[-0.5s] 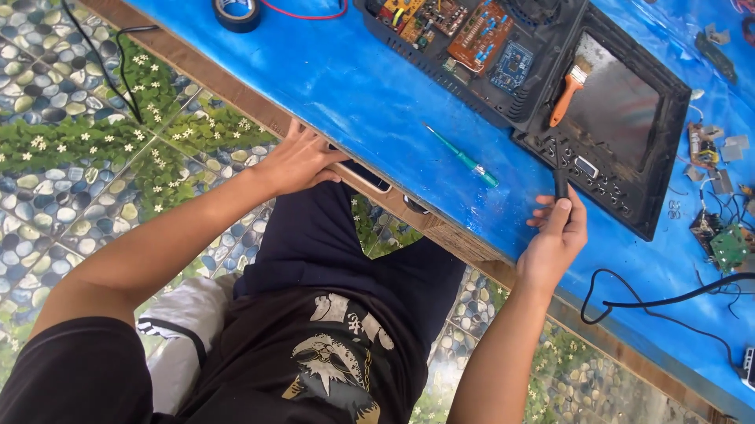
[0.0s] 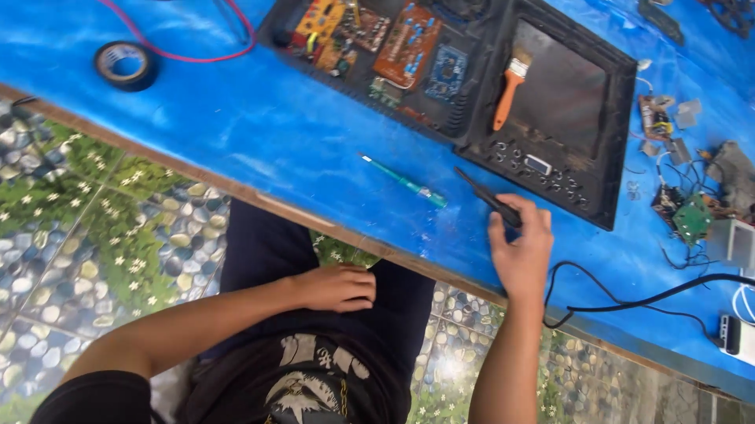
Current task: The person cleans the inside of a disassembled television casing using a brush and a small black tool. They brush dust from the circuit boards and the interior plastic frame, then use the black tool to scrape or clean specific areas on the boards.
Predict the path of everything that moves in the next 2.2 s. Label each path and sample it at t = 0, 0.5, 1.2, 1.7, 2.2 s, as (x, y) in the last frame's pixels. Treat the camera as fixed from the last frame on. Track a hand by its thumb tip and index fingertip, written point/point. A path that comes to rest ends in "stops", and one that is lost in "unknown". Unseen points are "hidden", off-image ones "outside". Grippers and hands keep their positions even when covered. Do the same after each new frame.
small black tool: (491, 200) (504, 172) stops
left hand: (372, 302)/(369, 301) (393, 184)/(401, 193) (339, 122)/(354, 128) (364, 132)/(376, 139) (356, 126)/(371, 129)
right hand: (498, 218)/(501, 199) (753, 236)/outside (736, 199)/outside unknown

